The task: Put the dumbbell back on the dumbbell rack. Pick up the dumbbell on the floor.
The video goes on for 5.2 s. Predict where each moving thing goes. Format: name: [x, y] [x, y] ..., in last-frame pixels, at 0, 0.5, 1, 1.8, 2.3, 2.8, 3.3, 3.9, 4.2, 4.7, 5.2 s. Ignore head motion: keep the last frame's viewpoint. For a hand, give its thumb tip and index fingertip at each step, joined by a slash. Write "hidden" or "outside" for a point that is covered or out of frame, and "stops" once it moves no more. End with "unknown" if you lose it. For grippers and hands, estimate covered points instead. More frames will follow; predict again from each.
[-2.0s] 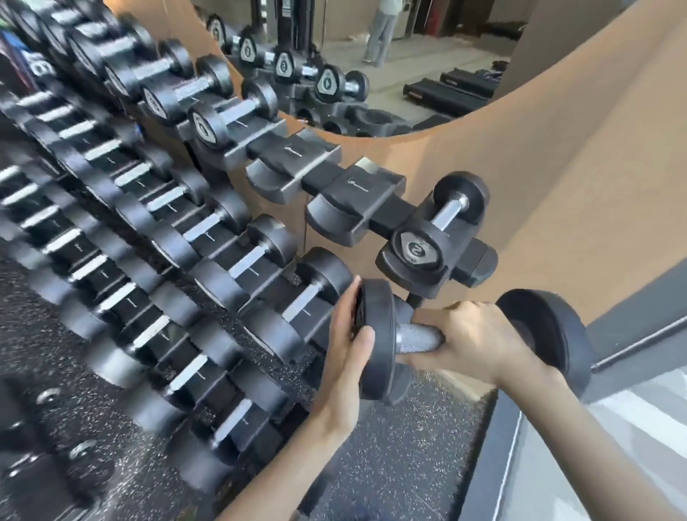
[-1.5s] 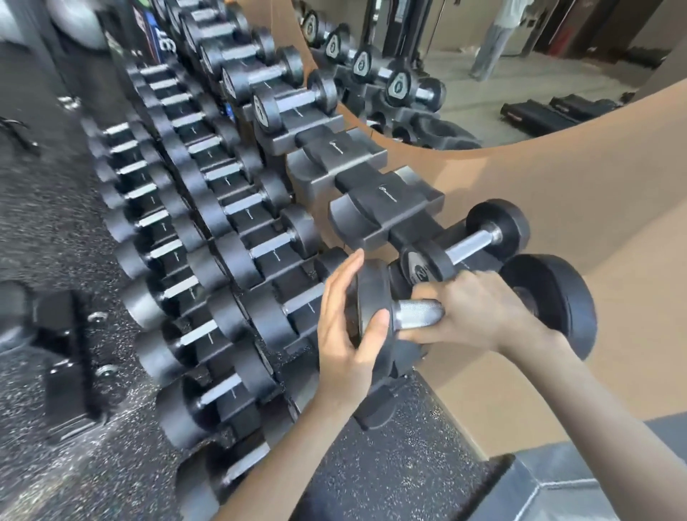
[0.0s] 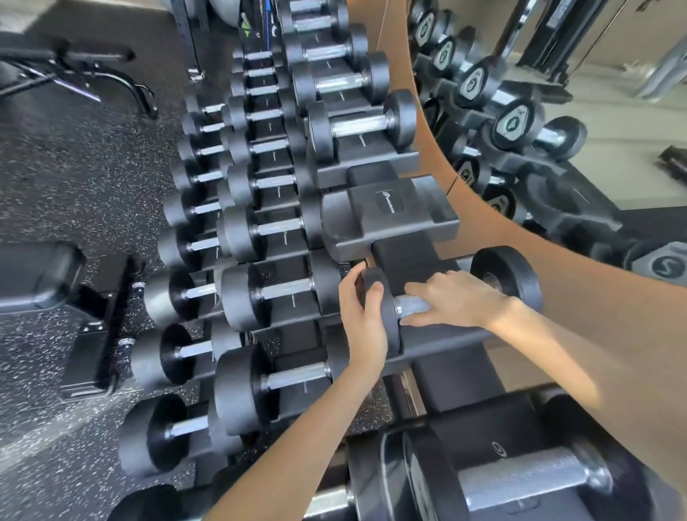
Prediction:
small black dumbbell with chrome handle: [449, 299] [448, 293] [439, 315] hidden hidden hidden hidden hidden hidden hidden hidden
left hand: [376, 284]/[367, 263] [374, 274]/[364, 256] [230, 383]/[215, 340] outside outside outside outside outside outside outside outside
right hand: [399, 318]/[411, 293] [396, 311]/[400, 284] [343, 307]/[330, 265] outside outside outside outside outside outside outside outside

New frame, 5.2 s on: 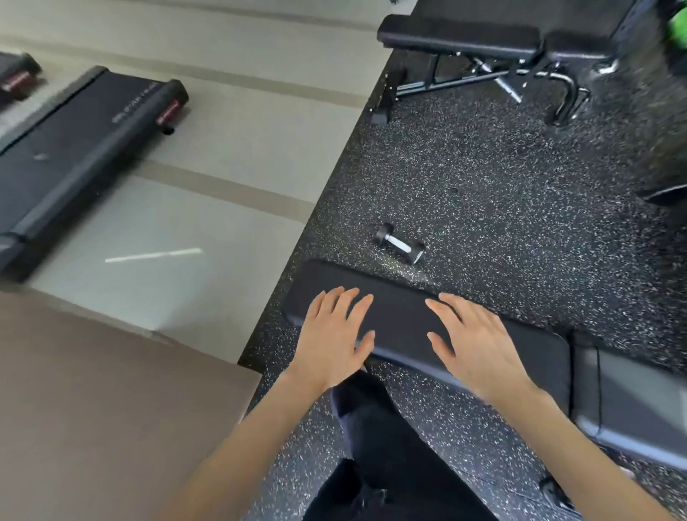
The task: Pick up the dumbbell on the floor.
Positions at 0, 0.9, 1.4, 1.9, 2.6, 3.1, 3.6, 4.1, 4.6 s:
left hand: [368, 332]/[361, 305] [317, 169]/[325, 164] [299, 143]/[310, 144] [305, 129]/[318, 132] [307, 74]/[324, 82] [365, 65]/[384, 67] [408, 78]/[421, 97] [415, 164]/[427, 173] [414, 239]/[425, 246]
right hand: [435, 339]/[436, 304] [364, 188]/[373, 167] [340, 156]/[351, 137] [343, 158]/[355, 139] [316, 105]/[334, 91] [378, 100]/[398, 88] [411, 113]/[430, 107] [394, 187]/[409, 187] [392, 243]/[403, 245]

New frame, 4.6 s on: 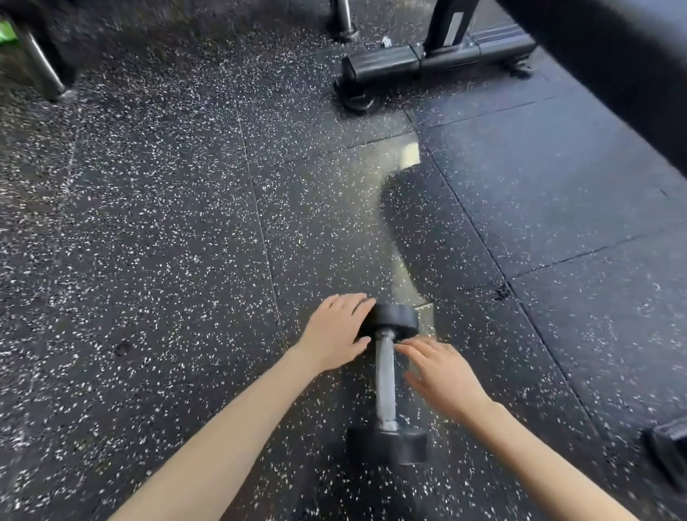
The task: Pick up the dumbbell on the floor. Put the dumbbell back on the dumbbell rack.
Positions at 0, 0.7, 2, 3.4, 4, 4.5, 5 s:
black dumbbell with chrome handle: [385, 381] [344, 408] [344, 400] hidden hidden hidden hidden
left hand: [370, 333]/[373, 293] [302, 381]/[282, 365] [295, 419]/[285, 389] unknown
right hand: [405, 391]/[397, 356] [349, 391]/[344, 362] [308, 431]/[321, 401] unknown

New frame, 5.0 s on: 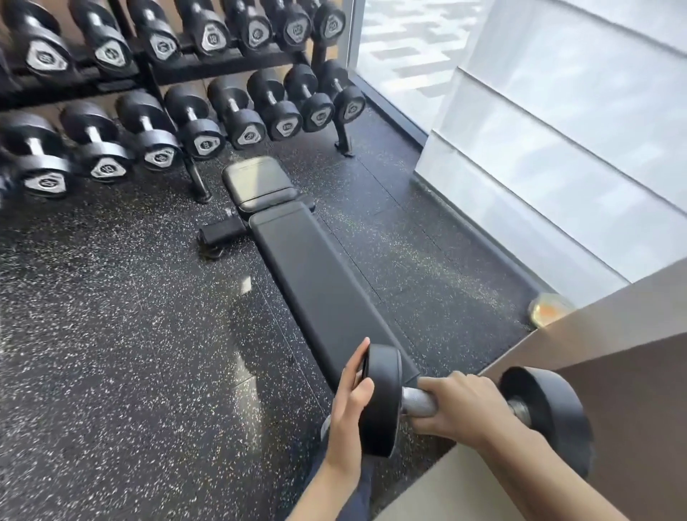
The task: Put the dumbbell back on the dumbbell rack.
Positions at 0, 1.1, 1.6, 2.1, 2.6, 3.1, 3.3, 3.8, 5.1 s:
black dumbbell with chrome handle: [467, 408] [415, 214] [444, 146] [480, 134] [501, 117] [496, 88] [470, 76] [429, 43] outside
left hand: [380, 382]/[373, 343] [362, 214]/[338, 208] [416, 143]/[393, 142] [450, 126]/[430, 119] [467, 111]/[443, 108] [461, 76]/[442, 73] [438, 60]/[424, 57] [401, 27]/[389, 29] outside
right hand: [409, 419]/[427, 395] [385, 247]/[393, 235] [420, 171]/[414, 169] [453, 154]/[452, 155] [472, 137]/[472, 138] [464, 106]/[469, 107] [441, 94]/[448, 93] [409, 59]/[412, 60] outside

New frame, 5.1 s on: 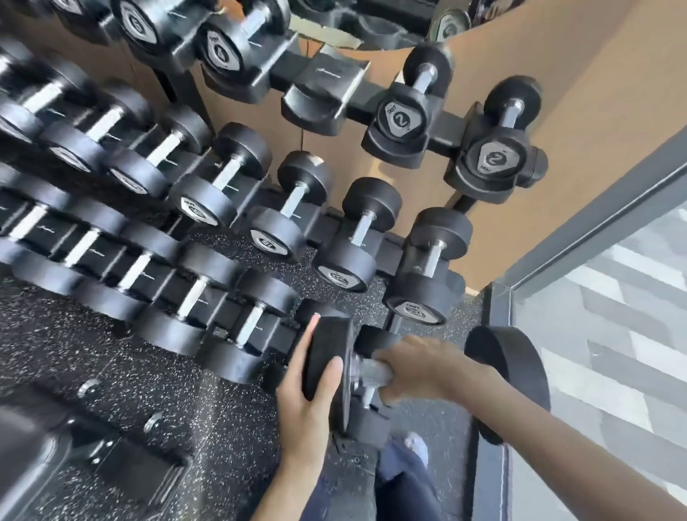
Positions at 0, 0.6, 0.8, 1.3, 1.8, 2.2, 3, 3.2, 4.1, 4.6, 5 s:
black dumbbell with chrome handle: [421, 377] [496, 190] [488, 172] [440, 112] [410, 40] [382, 23] [342, 55] [335, 56] [330, 61] stops
left hand: [344, 364]/[322, 318] [500, 203]/[446, 199] [483, 194]/[441, 191] [428, 148]/[398, 151] [420, 29]/[385, 27] [371, 28]/[350, 18] [335, 54]/[314, 46] [320, 54]/[296, 50] [386, 105]/[374, 87] [507, 149]/[497, 124] [487, 158]/[493, 126]
right hand: [380, 392]/[381, 378] [486, 222]/[480, 212] [487, 194]/[478, 188] [443, 143]/[432, 133] [407, 70]/[396, 67] [382, 48]/[375, 48] [339, 79]/[333, 77] [330, 80]/[326, 75] [413, 83]/[395, 78] [537, 159]/[527, 143] [508, 175]/[518, 169]

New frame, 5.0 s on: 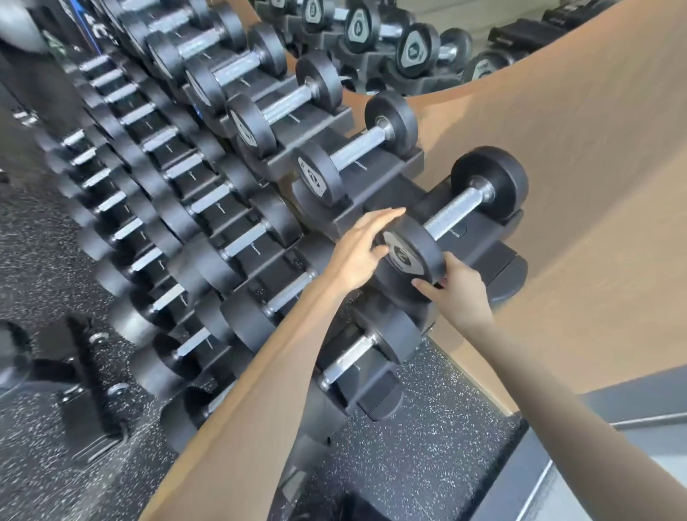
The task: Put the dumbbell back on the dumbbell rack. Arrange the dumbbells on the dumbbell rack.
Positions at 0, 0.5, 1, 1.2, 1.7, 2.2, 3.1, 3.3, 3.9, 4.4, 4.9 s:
small black dumbbell with chrome handle: [453, 213] [451, 214] [447, 206] [447, 207] [440, 208] [436, 207] [436, 207] [436, 207] [441, 210] [429, 202] [438, 205]
left hand: [381, 251]/[400, 210] [394, 265]/[394, 215] [383, 239]/[393, 209] [383, 240]/[394, 213] [358, 240]/[376, 212] [277, 185]/[280, 157] [304, 183]/[310, 164] [301, 173]/[318, 146] [396, 235]/[411, 217] [368, 250]/[380, 239] [396, 234]/[419, 218]
right hand: [413, 283]/[435, 278] [421, 283]/[437, 279] [418, 271]/[433, 254] [422, 273]/[436, 255] [409, 267]/[435, 240] [336, 233]/[342, 211] [322, 187]/[337, 165] [348, 213]/[361, 194] [414, 288]/[441, 276] [420, 260]/[432, 237] [414, 266]/[436, 246]

